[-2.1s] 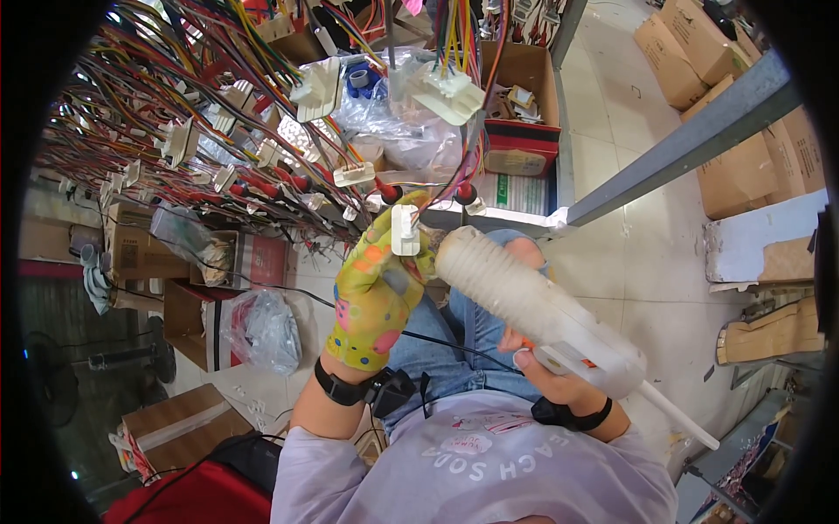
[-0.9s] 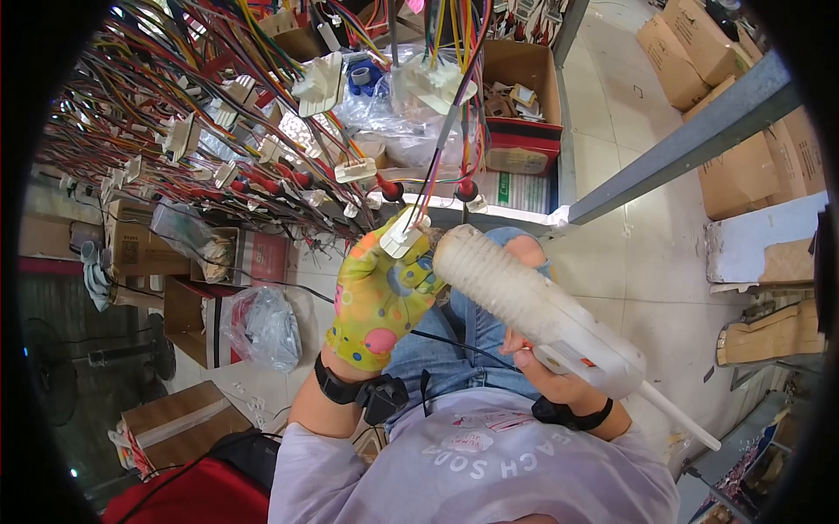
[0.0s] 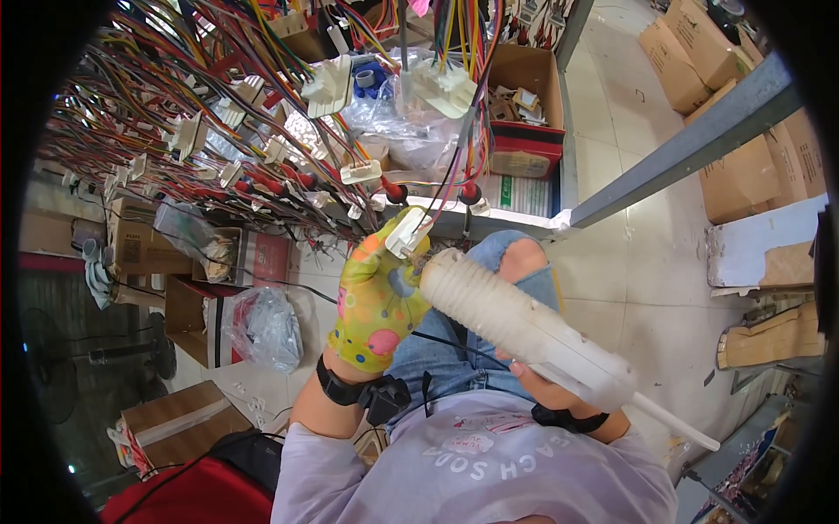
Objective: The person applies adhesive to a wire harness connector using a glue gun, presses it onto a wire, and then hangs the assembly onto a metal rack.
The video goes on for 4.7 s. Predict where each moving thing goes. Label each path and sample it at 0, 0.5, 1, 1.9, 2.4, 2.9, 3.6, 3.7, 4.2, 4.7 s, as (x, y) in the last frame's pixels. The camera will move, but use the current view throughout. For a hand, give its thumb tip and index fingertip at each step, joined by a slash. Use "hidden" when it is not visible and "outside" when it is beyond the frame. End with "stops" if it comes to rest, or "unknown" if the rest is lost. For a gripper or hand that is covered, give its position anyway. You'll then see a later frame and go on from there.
white hot glue gun: (534, 331) (546, 322) (575, 329) (613, 278) (648, 227) (652, 208) (635, 213) (645, 219) (646, 232) (623, 216)
multicolored wire harness with white connectors: (461, 92) (462, 80) outside hidden hidden hidden hidden hidden hidden hidden
left hand: (434, 274)/(407, 217) (429, 218)/(428, 185) (461, 229)/(466, 184) unknown
right hand: (521, 357)/(509, 341) (525, 363)/(521, 323) (532, 384)/(528, 338) (556, 354)/(570, 279) (586, 330)/(603, 226) (585, 318)/(591, 218) (573, 311)/(593, 209) (574, 319)/(593, 214) (581, 329)/(602, 227) (563, 313)/(571, 234)

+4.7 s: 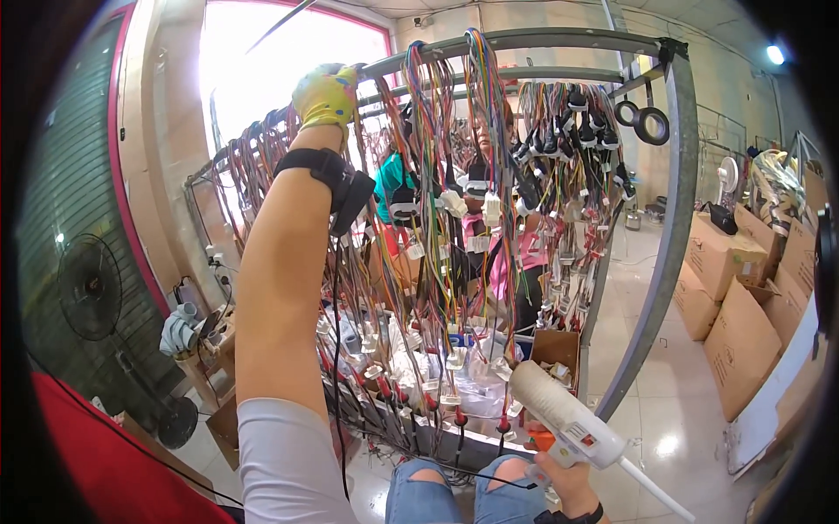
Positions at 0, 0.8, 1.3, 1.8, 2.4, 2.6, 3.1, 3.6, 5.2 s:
white hot glue gun: (568, 418) (571, 416) (574, 418) (574, 426) (562, 454) (557, 452) (554, 446) (562, 447) hidden
multicolored wire harness with white connectors: (494, 212) (494, 212) (483, 214) (489, 229) (484, 357) (484, 357) (489, 363) (497, 365) (486, 356)
multicolored wire harness with white connectors: (439, 212) (429, 214) (449, 358) stops
multicolored wire harness with white connectors: (375, 216) (379, 250) hidden hidden hidden hidden hidden hidden hidden
left hand: (357, 62)/(343, 74) (403, 48)/(386, 51) (468, 55)/(457, 53) (397, 42)/(418, 47) (467, 432)/(474, 434) (479, 439)/(480, 428) (476, 434)/(480, 427) (484, 440)/(491, 426) (484, 441)/(488, 429)
right hand: (535, 460)/(545, 431) (541, 455)/(556, 420) (542, 457)/(554, 422) (540, 462)/(550, 430) (530, 479)/(544, 452) (525, 476)/(539, 452) (526, 470)/(539, 449) (532, 471)/(545, 450) unknown

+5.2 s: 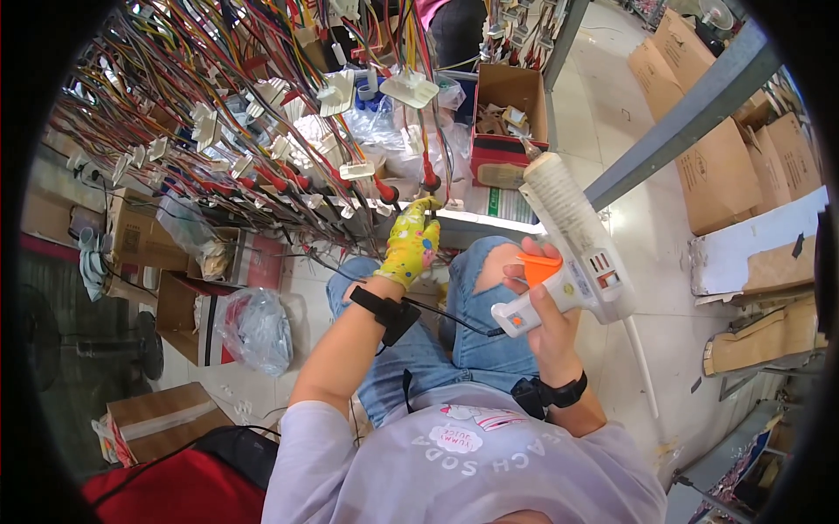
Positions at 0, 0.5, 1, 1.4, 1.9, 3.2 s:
white hot glue gun: hidden (577, 245) (575, 245) (577, 246) (569, 234) (557, 230)
left hand: (433, 222)/(435, 202) (424, 228)/(427, 207) (435, 241)/(449, 222) (453, 212)/(447, 170) (446, 201)/(453, 172) (444, 281)/(447, 254)

